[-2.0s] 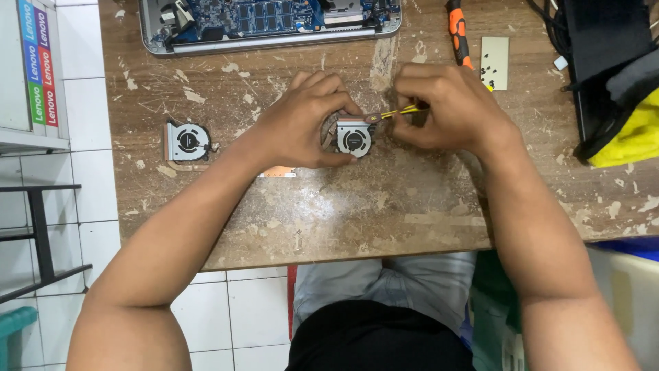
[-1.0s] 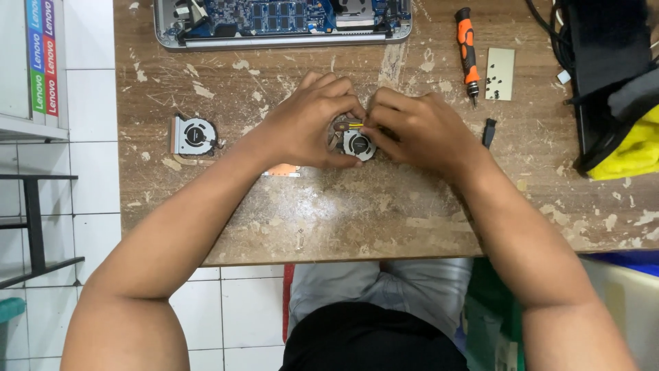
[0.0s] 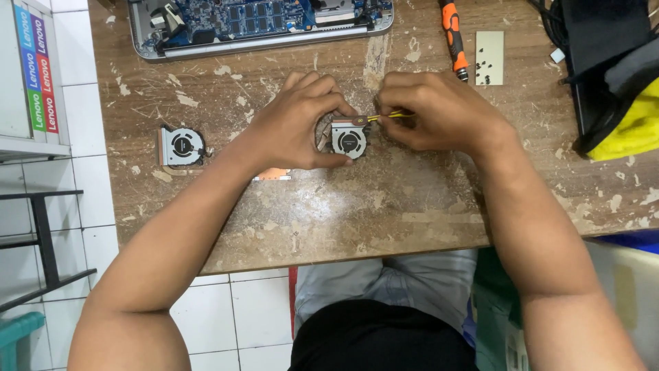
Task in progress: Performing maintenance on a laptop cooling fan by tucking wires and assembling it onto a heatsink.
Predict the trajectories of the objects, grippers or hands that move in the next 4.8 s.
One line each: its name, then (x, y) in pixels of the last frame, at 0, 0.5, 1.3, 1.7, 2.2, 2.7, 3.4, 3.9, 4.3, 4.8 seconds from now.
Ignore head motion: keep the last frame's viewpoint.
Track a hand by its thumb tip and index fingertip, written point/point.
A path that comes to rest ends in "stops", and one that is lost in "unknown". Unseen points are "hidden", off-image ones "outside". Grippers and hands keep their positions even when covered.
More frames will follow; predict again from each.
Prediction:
yellow tweezers: (396, 115) (383, 118) (343, 126) (382, 120) (384, 119) (399, 115) (411, 110) (414, 112) (408, 110) (406, 114)
left hand: (348, 170)/(353, 122) (348, 169)/(351, 120) (346, 166)/(344, 120) (353, 165)/(353, 114) (352, 140)/(348, 124) (353, 160)/(355, 123) (343, 171)/(363, 115) stops
right hand: (388, 118)/(393, 121) (373, 120)/(380, 124) (355, 128)/(348, 127) (375, 128)/(369, 125) (386, 125)/(384, 121) (406, 124)/(397, 119) (424, 113)/(404, 109) (432, 110)/(411, 112) (419, 113)/(408, 108) (416, 121)/(406, 115)

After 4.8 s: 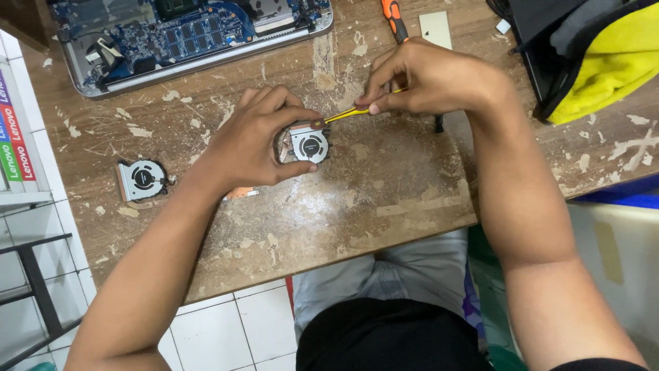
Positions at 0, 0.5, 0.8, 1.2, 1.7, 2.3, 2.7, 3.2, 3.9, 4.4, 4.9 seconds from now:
yellow tweezers: (362, 109) (344, 115) (335, 117) (321, 121) (340, 111) (369, 105) (367, 108) (330, 120) (346, 105) (365, 104) (346, 113)
right hand: (373, 114)/(363, 110) (353, 124)/(345, 117) (347, 122)/(336, 117) (333, 126)/(324, 121) (350, 117)/(338, 111) (380, 108)/(373, 106) (375, 109)/(372, 111) (338, 127)/(333, 124) (342, 111)/(355, 101) (365, 107)/(376, 102) (345, 124)/(361, 115)

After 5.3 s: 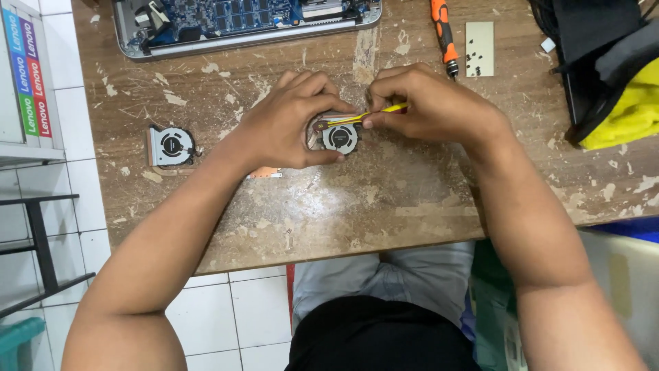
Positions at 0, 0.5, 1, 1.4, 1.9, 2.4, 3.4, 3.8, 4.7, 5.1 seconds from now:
yellow tweezers: (367, 115) (393, 111) (401, 111) (382, 112) (367, 120) (369, 113) (371, 112) (386, 111) (393, 124) (383, 127)
right hand: (365, 127)/(386, 120) (396, 121)/(409, 114) (403, 119)/(417, 114) (383, 119)/(395, 119) (369, 129)/(373, 124) (364, 119)/(391, 111) (364, 117)/(402, 112) (381, 115)/(417, 112) (387, 130)/(426, 120) (378, 136)/(411, 129)

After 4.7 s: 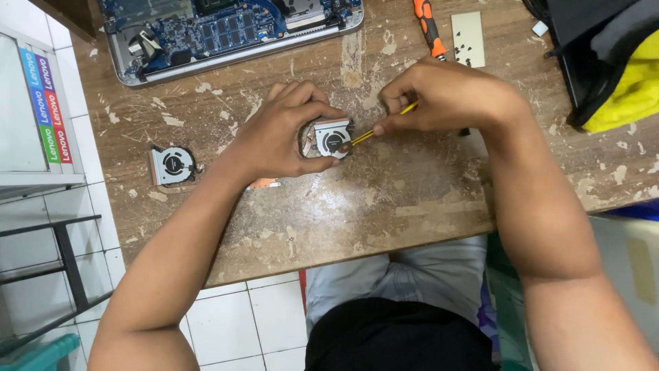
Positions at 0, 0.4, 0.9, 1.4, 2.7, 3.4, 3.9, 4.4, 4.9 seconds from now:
yellow tweezers: (384, 125) (375, 129) (371, 131) (382, 130) (358, 118) (381, 134) (365, 139) (361, 126) (375, 123)
left hand: (334, 169)/(344, 116) (334, 170)/(343, 116) (333, 169)/(343, 115) (327, 172)/(346, 112) (331, 170)/(346, 116) (332, 170)/(346, 115) (332, 184)/(346, 117) (331, 174)/(347, 120) (331, 174)/(346, 118)
right hand: (379, 132)/(416, 118) (372, 138)/(403, 128) (366, 139)/(398, 132) (380, 138)/(410, 124) (350, 124)/(387, 115) (379, 141)/(413, 127) (362, 150)/(395, 132) (358, 131)/(393, 116) (371, 131)/(404, 115)

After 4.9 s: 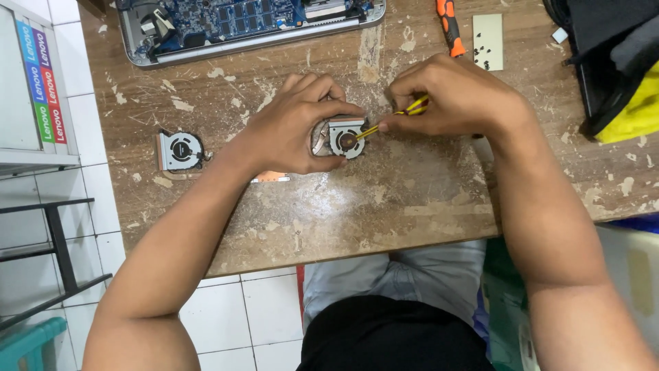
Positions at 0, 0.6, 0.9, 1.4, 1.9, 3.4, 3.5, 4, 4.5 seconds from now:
yellow tweezers: (390, 121) (377, 119) (372, 119) (370, 117) (391, 111) (390, 139) (389, 139) (395, 134) (383, 135)
left hand: (343, 169)/(361, 113) (341, 168)/(361, 116) (341, 168)/(360, 116) (342, 169)/(361, 114) (342, 169)/(362, 112) (339, 168)/(363, 114) (334, 165)/(363, 113) (329, 150)/(364, 115) (329, 149)/(362, 113)
right hand: (386, 128)/(421, 114) (373, 124)/(414, 110) (369, 123)/(406, 115) (363, 119)/(397, 110) (389, 115)/(430, 106) (384, 147)/(424, 130) (383, 147)/(422, 131) (392, 143)/(429, 127) (380, 144)/(415, 126)

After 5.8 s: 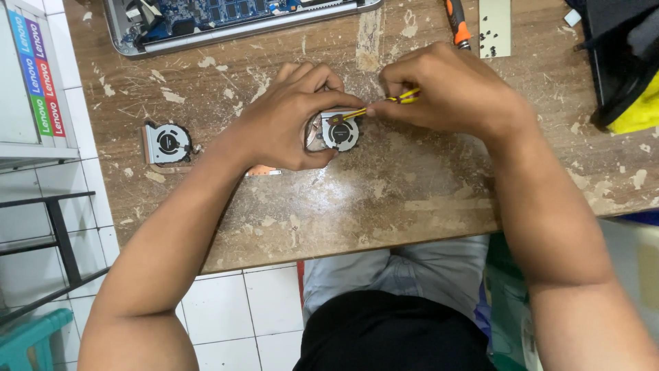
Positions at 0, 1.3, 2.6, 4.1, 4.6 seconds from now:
yellow tweezers: (379, 106) (370, 123) (384, 119) (380, 126) (376, 143)
left hand: (332, 159)/(361, 106) (320, 140)/(359, 101) (341, 161)/(360, 104) (333, 162)/(364, 101) (334, 163)/(362, 106)
right hand: (375, 109)/(414, 102) (365, 129)/(395, 117) (378, 126)/(418, 116) (376, 137)/(413, 123) (380, 151)/(413, 153)

